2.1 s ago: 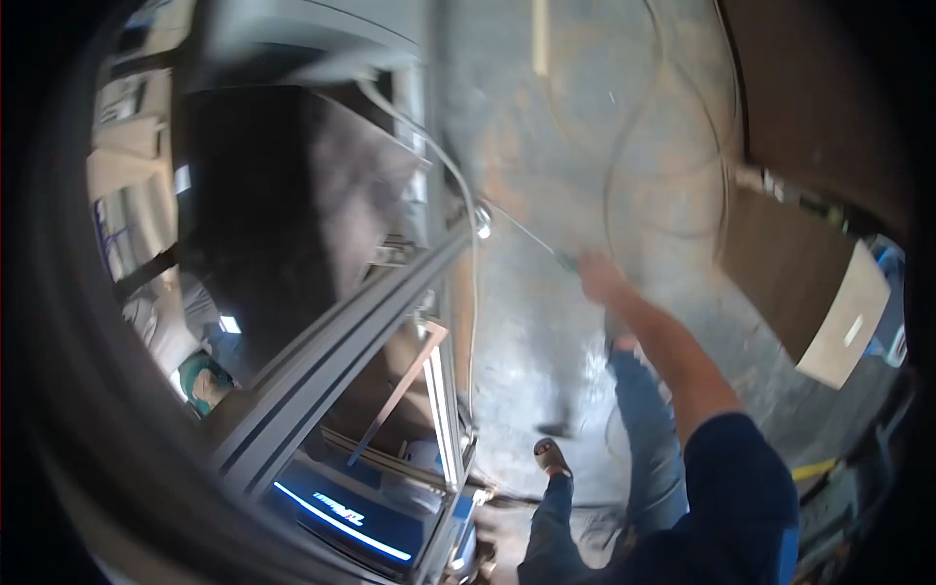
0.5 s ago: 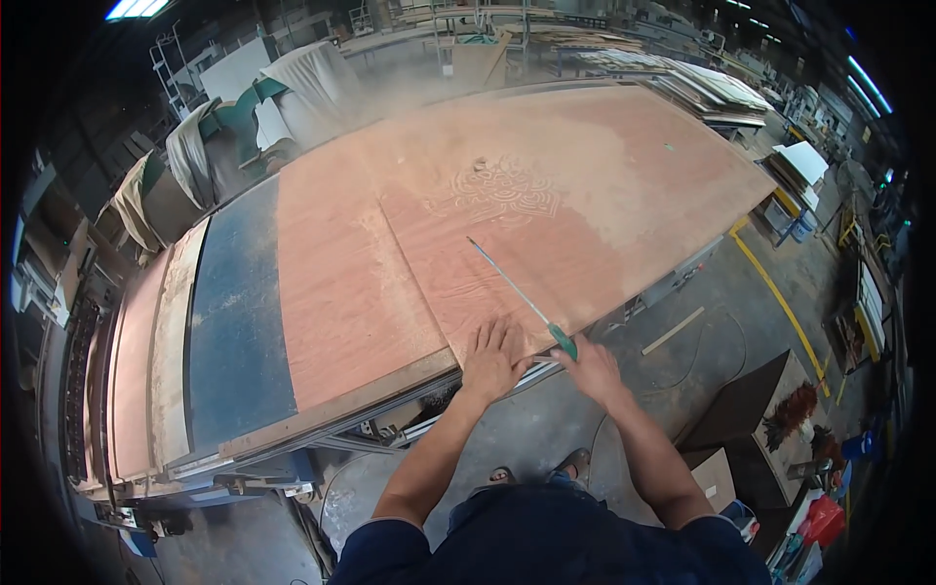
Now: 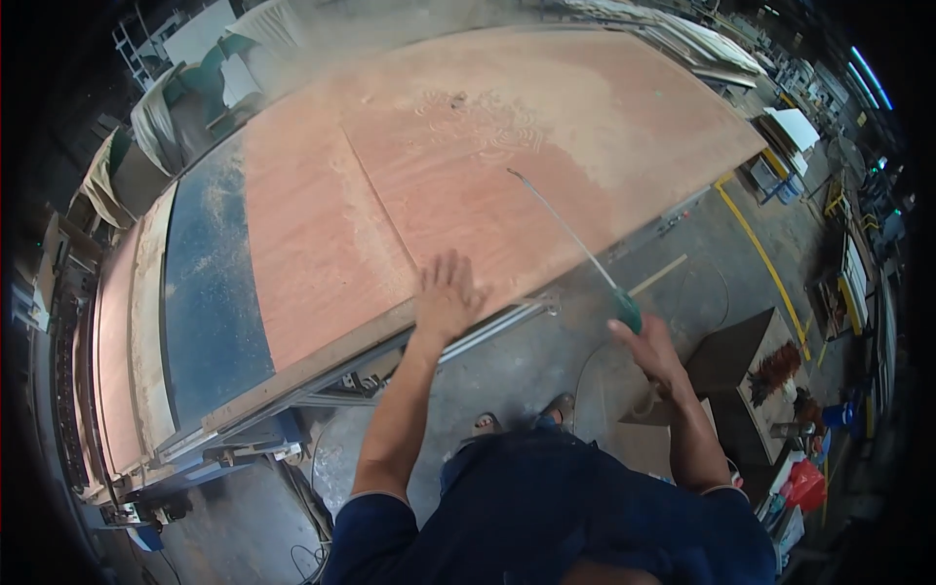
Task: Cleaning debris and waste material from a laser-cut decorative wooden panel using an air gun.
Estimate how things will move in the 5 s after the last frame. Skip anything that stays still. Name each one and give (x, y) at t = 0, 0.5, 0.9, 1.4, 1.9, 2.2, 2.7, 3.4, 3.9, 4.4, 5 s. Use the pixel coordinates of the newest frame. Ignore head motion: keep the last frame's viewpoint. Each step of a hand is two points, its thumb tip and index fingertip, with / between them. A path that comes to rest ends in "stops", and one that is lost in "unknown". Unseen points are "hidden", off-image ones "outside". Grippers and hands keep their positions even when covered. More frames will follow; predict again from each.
green air blow gun with long nozzle and hose: (624, 306) (666, 388) (733, 303) (778, 247) (703, 202) (655, 158) (612, 76) (550, 93) (657, 110) (711, 95) (707, 96)
left hand: (485, 292)/(456, 256) (542, 291)/(526, 251) (570, 268)/(556, 232) (562, 257)/(539, 234) (580, 193)/(561, 170) (548, 171)/(524, 154) (540, 171)/(515, 156) (546, 170)/(521, 154) (541, 171)/(518, 154) (535, 174)/(515, 159) (531, 174)/(510, 160)
right hand: (608, 334)/(616, 335) (655, 392)/(661, 400) (724, 304)/(725, 316) (769, 245)/(766, 260) (700, 209)/(700, 215) (652, 168)/(654, 174) (612, 81)/(615, 87) (556, 99)/(560, 102) (650, 116)/(653, 122) (702, 96)/(704, 105) (705, 98)/(707, 106)

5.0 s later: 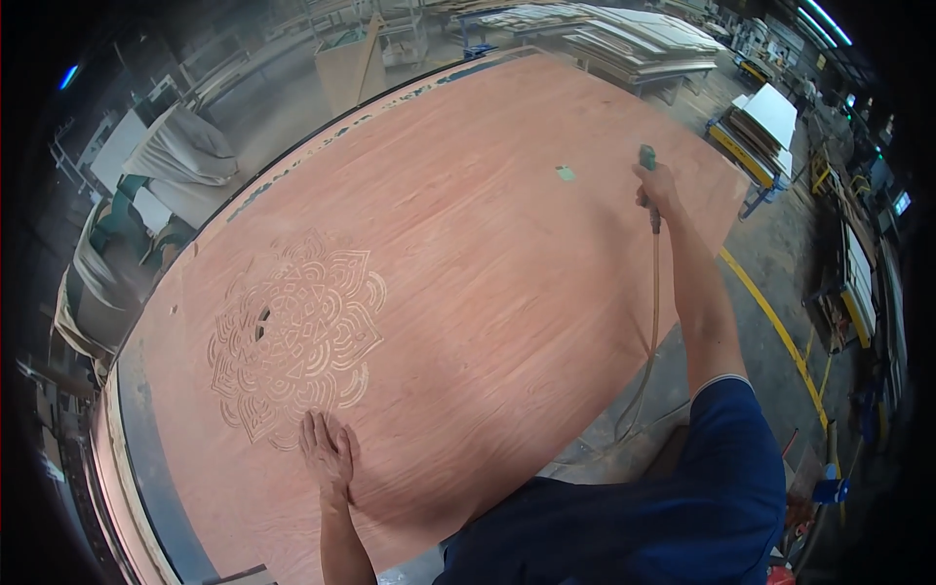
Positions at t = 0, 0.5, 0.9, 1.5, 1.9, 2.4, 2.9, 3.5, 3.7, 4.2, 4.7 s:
green air blow gun with long nozzle and hose: (646, 159) (616, 252) (458, 345) (419, 511) (436, 542) (257, 487) (202, 424) (341, 474) (327, 486) (323, 473) (325, 463)
left hand: (339, 433)/(316, 415) (345, 429)/(319, 412) (351, 419)/(323, 402) (280, 452)/(261, 439) (291, 549)/(268, 545) (293, 560)/(271, 558) (293, 543)/(266, 525) (278, 475)/(258, 454) stops
right hand: (641, 166)/(646, 178) (611, 264)/(614, 273) (455, 370)/(453, 357) (416, 529)/(416, 500) (438, 564)/(433, 542) (272, 497)/(271, 481) (215, 440)/(219, 423) (336, 490)/(344, 463) (324, 497)/(328, 474) (321, 486)/(328, 468) (321, 479)/(332, 469)

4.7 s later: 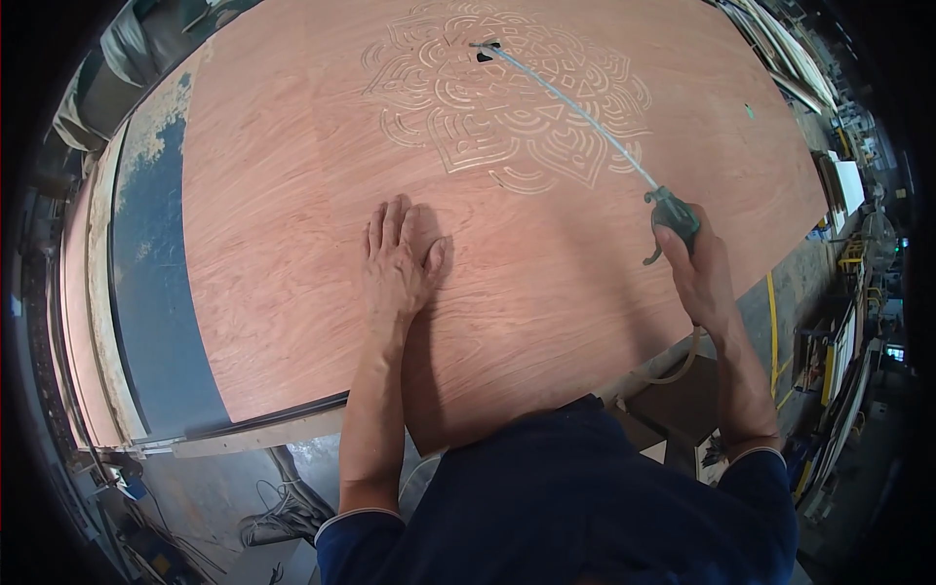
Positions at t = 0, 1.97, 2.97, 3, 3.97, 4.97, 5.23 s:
green air blow gun with long nozzle and hose: (671, 214) (681, 251) (691, 339) (708, 325) (676, 246) (596, 172) (569, 126)
left hand: (439, 241)/(412, 206) (454, 176)/(442, 137) (539, 166)/(526, 128) (540, 167)/(527, 128) (521, 159)/(485, 119) (456, 148)/(412, 123) (457, 149)/(413, 123)
right hand: (651, 233)/(654, 226) (670, 261)/(667, 241) (681, 352)/(686, 323) (688, 340)/(694, 312) (676, 259)/(673, 229) (602, 185)/(602, 153) (574, 148)/(570, 121)

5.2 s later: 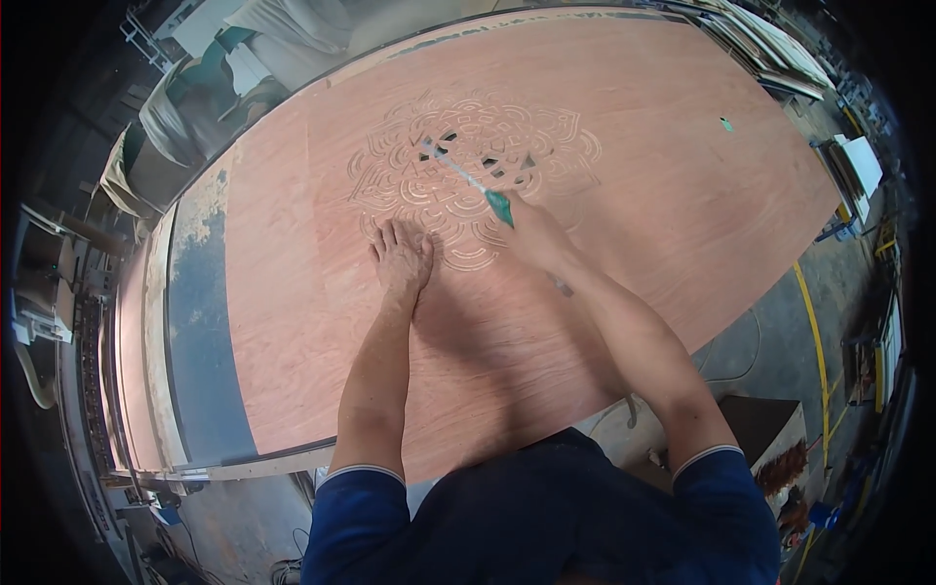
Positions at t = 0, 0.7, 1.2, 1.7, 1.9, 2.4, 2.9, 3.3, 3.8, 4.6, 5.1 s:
green air blow gun with long nozzle and hose: (499, 205) (484, 183) (486, 192) (601, 182) (636, 211) (610, 215) (619, 204) (681, 297) (673, 323) (683, 197) (670, 183)
left hand: (428, 238)/(394, 219) (431, 237)/(398, 220) (433, 238)/(400, 220) (431, 238)/(399, 219) (429, 238)/(399, 219) (427, 238)/(398, 220) (428, 239)/(399, 221) (425, 238)/(400, 217) (453, 232)/(431, 212) (543, 204)/(515, 184) (546, 204)/(514, 184)
right hand: (504, 224)/(501, 199) (490, 206)/(492, 188) (491, 211)/(492, 189) (595, 199)/(597, 185) (627, 223)/(626, 212) (608, 230)/(610, 225) (615, 223)/(615, 213) (666, 319)/(663, 294) (669, 334)/(673, 305) (687, 215)/(676, 194) (678, 191)/(668, 174)

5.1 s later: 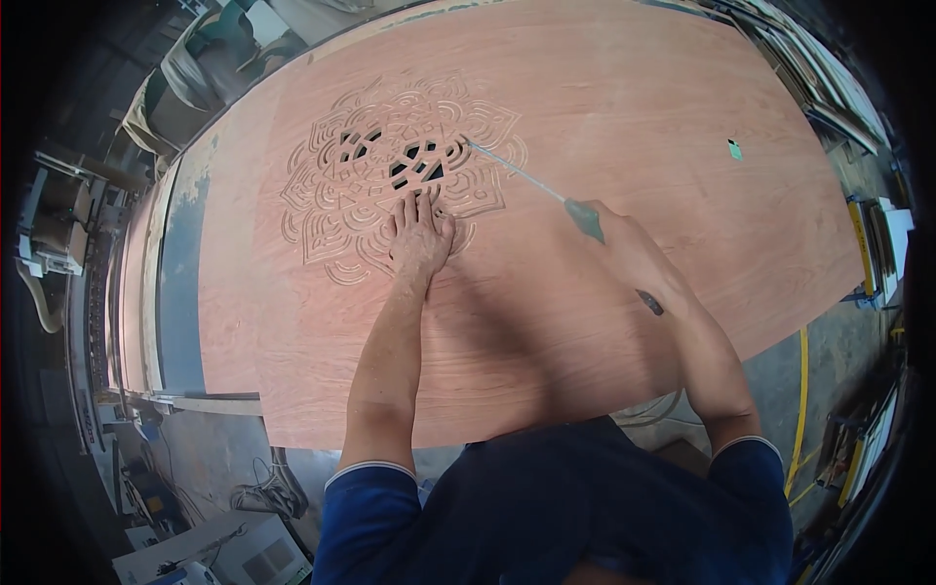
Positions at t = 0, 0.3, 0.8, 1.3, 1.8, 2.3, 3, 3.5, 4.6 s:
green air blow gun with long nozzle and hose: (584, 218) (643, 235) (637, 267) (628, 279) (642, 261) (644, 269) (592, 190) (607, 259) (614, 348)
left hand: (449, 217)/(423, 191) (447, 216)/(422, 191) (447, 217)/(423, 187) (444, 217)/(422, 190) (458, 229)/(442, 203) (517, 186)/(505, 169) (415, 226)/(386, 208) (395, 229)/(365, 219) (447, 271)/(438, 247)
right hand: (591, 231)/(588, 205) (648, 260)/(630, 226) (642, 285)/(634, 254) (622, 298)/(625, 267) (634, 283)/(637, 249) (640, 286)/(644, 254) (600, 208)/(588, 189) (600, 295)/(585, 264) (620, 367)/(611, 326)

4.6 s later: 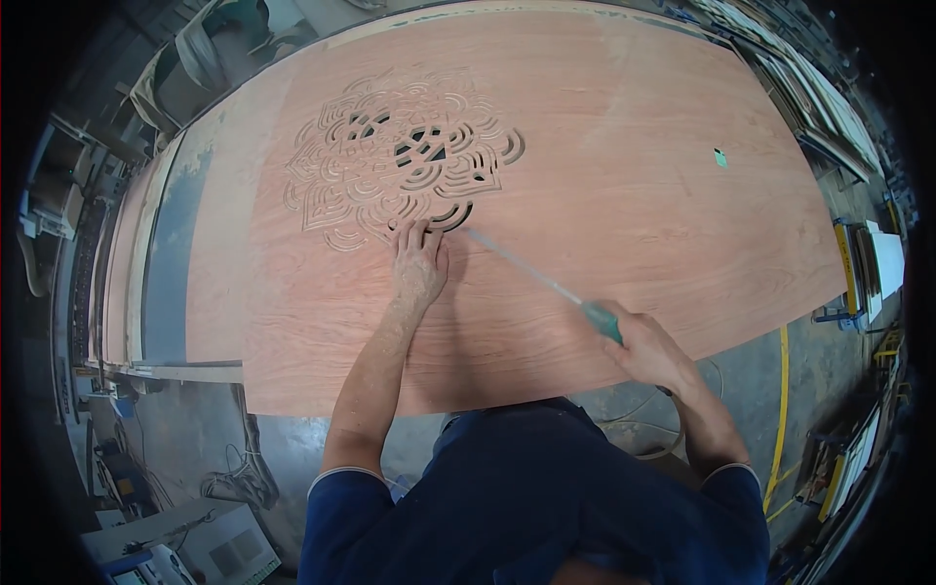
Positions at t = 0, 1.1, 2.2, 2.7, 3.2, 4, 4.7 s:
green air blow gun with long nozzle and hose: (601, 320) (543, 288) (551, 94) (527, 94) (524, 100) (644, 168) (607, 162)
left hand: (442, 248)/(435, 225) (390, 237)/(376, 216) (357, 226)/(333, 213) unknown
right hand: (606, 338)/(599, 300) (542, 315)/(532, 280) (550, 107)/(552, 107) (527, 109)/(528, 108) (526, 112)/(528, 111) (635, 184)/(629, 172) (603, 181)/(596, 169)

